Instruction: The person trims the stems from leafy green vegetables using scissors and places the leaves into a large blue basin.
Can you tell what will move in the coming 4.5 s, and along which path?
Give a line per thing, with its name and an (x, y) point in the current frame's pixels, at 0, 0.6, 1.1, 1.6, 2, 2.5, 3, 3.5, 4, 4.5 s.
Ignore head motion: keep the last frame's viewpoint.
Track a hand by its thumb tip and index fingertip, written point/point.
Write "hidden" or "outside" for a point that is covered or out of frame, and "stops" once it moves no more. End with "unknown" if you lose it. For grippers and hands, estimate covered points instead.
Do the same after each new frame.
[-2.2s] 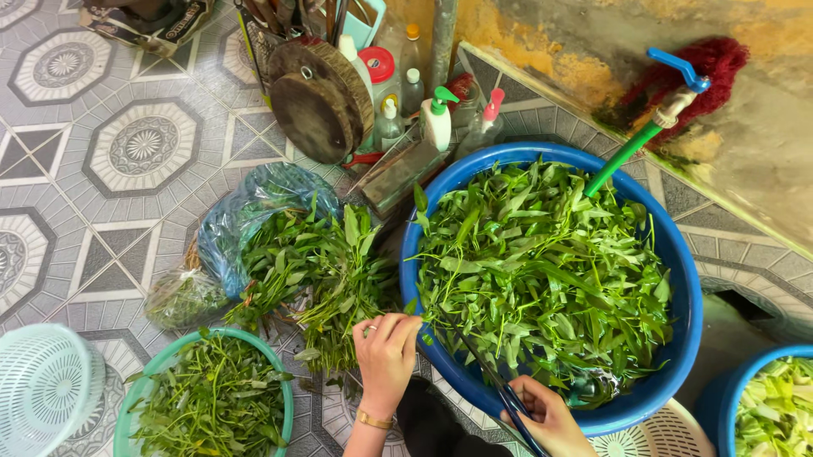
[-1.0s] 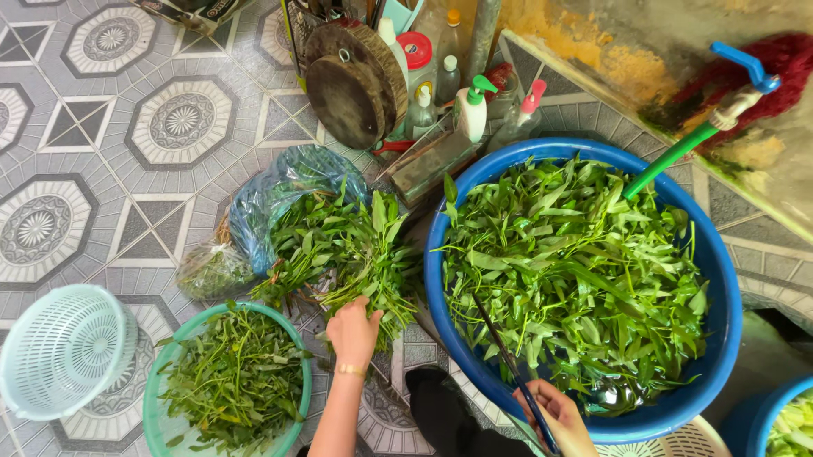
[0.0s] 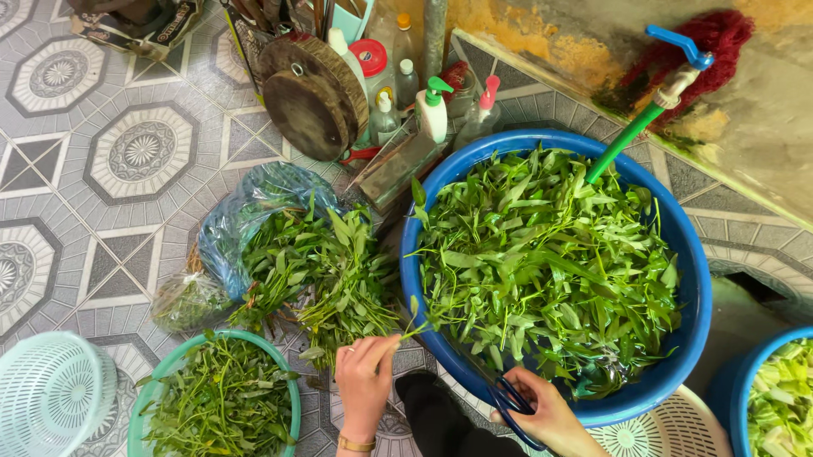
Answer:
dark blue-handled scissors: (495, 386) (506, 377) (496, 371) (488, 372) (383, 350) (376, 330) (374, 330) (373, 315) (389, 322) (505, 360)
thin leafy green sprig: (414, 324) (309, 351) hidden hidden hidden hidden hidden hidden hidden hidden
small bunch of leafy stems: hidden hidden hidden hidden (320, 311) (302, 291) (326, 307) (288, 284) (224, 265) (372, 247)
left hand: (394, 345)/(395, 336) (305, 358)/(299, 349) (318, 315)/(317, 301) (296, 343)/(297, 338) (300, 342)/(297, 336) (275, 330)/(273, 319) (334, 334)/(316, 324) (273, 319)/(270, 313) (213, 317)/(223, 306) (349, 288)/(359, 281)
right hand: (490, 418)/(501, 395) (507, 402)/(513, 396) (503, 396)/(502, 388) (494, 391)/(493, 382) (391, 373)/(406, 354) (376, 343)/(393, 326) (375, 342)/(391, 324) (373, 329)/(392, 318) (387, 334)/(397, 333) (509, 393)/(502, 371)

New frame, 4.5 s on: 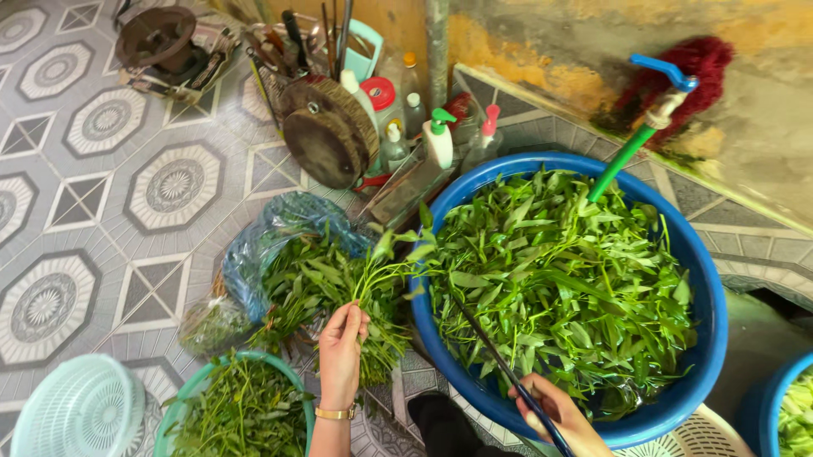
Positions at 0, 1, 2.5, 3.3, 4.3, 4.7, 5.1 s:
dark blue-handled scissors: (514, 381) (496, 381) (489, 385) (493, 392) (476, 391) (463, 395) (400, 355)
small bunch of leafy stems: (377, 269) (415, 285) (412, 309) hidden hidden hidden hidden
left hand: (355, 311)/(365, 304) (384, 320)/(395, 325) (400, 332)/(416, 336) (336, 357)/(332, 352) (324, 354)/(309, 358) (289, 365)/(293, 358) (286, 367)/(288, 357)
right hand: (519, 415)/(512, 393) (492, 425)/(501, 381) (487, 410)/(496, 409) (496, 406)/(494, 403) (486, 416)/(484, 411) (468, 412)/(467, 405) (403, 364)/(416, 362)

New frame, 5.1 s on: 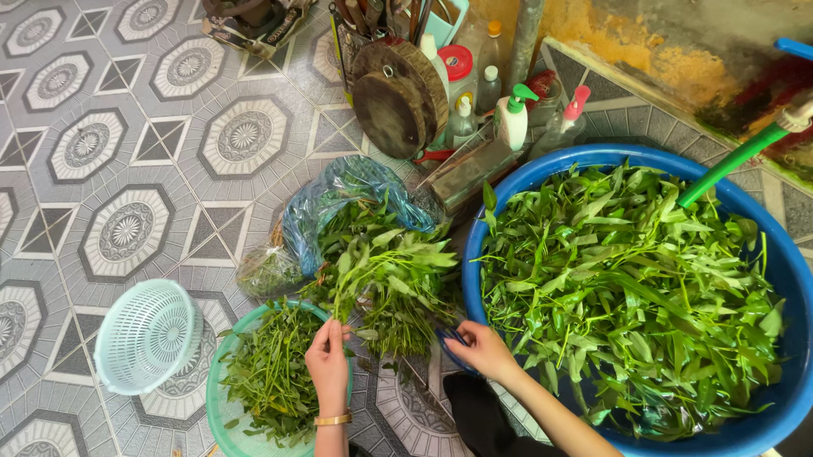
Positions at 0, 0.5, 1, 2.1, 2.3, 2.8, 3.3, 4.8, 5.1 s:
dark blue-handled scissors: (445, 334) (461, 360) (462, 362) (558, 382) (552, 380) (558, 396) (549, 377) (553, 389) (546, 382)
large bunch of leafy stems: (362, 277) (354, 262) (402, 263) (539, 290) (530, 292) (306, 332) hidden hidden hidden
left hand: (335, 325)/(336, 316) (333, 322)/(340, 314) (382, 322)/(387, 312) (492, 316)/(500, 311) (486, 316)/(492, 309) (306, 347)/(306, 339) (394, 312)/(389, 300) (481, 311)/(477, 304) (489, 314)/(483, 308)
right hand: (447, 343)/(459, 343) (457, 380)/(469, 369) (460, 392)/(472, 375) (546, 405)/(560, 392) (552, 401)/(558, 390) (552, 410)/(553, 407) (551, 398)/(544, 394) (545, 432)/(561, 391) (550, 413)/(558, 392)

